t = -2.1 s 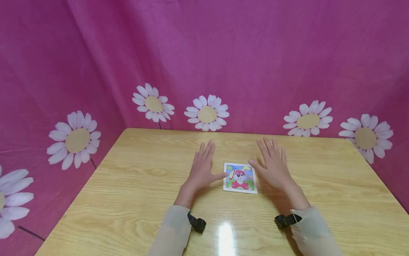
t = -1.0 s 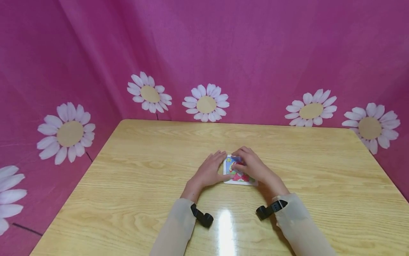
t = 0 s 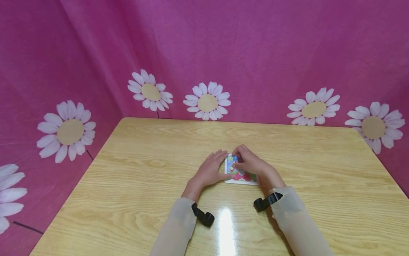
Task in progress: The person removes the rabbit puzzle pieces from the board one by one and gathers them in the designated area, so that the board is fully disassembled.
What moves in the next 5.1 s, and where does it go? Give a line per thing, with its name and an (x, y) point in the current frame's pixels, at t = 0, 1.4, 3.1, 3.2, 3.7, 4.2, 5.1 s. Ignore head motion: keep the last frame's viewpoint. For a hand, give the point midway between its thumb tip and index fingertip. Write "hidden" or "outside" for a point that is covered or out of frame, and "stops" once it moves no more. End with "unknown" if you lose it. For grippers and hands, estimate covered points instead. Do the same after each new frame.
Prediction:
blue puzzle piece with yellow-green motif: (231, 159) (231, 158) (258, 159) (259, 159) (267, 159) stops
right hand: (234, 158) (234, 155) (260, 155) (261, 155) (269, 155) stops

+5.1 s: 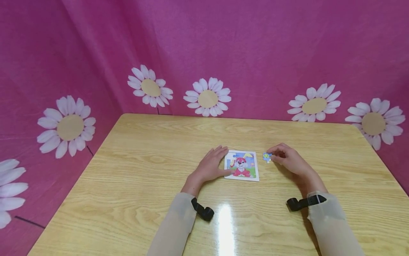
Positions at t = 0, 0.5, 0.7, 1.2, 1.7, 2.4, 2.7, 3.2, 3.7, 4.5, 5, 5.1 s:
right hand: (269, 153) (253, 154) (246, 154) (244, 155) (244, 155) (244, 154) (243, 154) (245, 152) (245, 153) (244, 153) (247, 151) (248, 151)

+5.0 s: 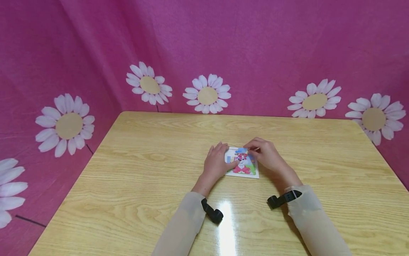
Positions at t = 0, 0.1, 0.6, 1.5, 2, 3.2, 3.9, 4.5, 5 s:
blue puzzle piece with red rabbit forehead: (242, 152) (243, 152) (252, 152) (271, 153) (278, 153) (283, 153) stops
right hand: (247, 148) (248, 148) (256, 148) (275, 149) (282, 150) (288, 150) (269, 150) (250, 154) (250, 154)

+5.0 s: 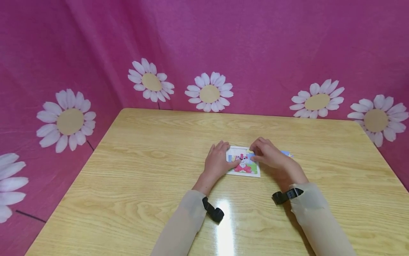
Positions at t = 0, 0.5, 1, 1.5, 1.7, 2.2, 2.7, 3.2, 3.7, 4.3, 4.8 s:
blue puzzle piece with yellow rabbit ear: (251, 154) (251, 152) (251, 153) (252, 152) (254, 152) (265, 152) (279, 153) (293, 154) (303, 155) stops
right hand: (251, 153) (252, 152) (253, 151) (254, 149) (256, 149) (267, 149) (281, 150) (294, 150) (303, 150) stops

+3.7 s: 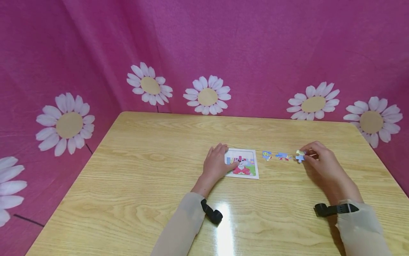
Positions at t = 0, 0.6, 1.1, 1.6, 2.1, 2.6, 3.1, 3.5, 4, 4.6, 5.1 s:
right hand: (301, 152) (301, 153) (300, 154) (298, 154) (275, 155) (258, 156) (240, 158) stops

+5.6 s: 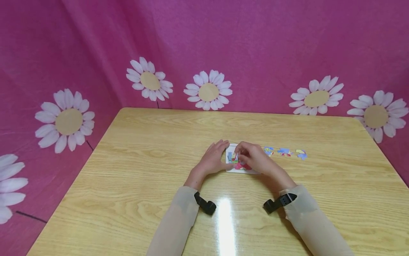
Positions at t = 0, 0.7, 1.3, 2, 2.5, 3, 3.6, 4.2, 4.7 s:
blue puzzle piece with drooping ear tip: (233, 156) (242, 157) (253, 158) (266, 161) (269, 162) (271, 162) (270, 163) hidden hidden
right hand: (238, 153) (248, 154) (258, 155) (269, 157) (272, 159) (273, 159) (273, 158) (251, 157) (243, 155)

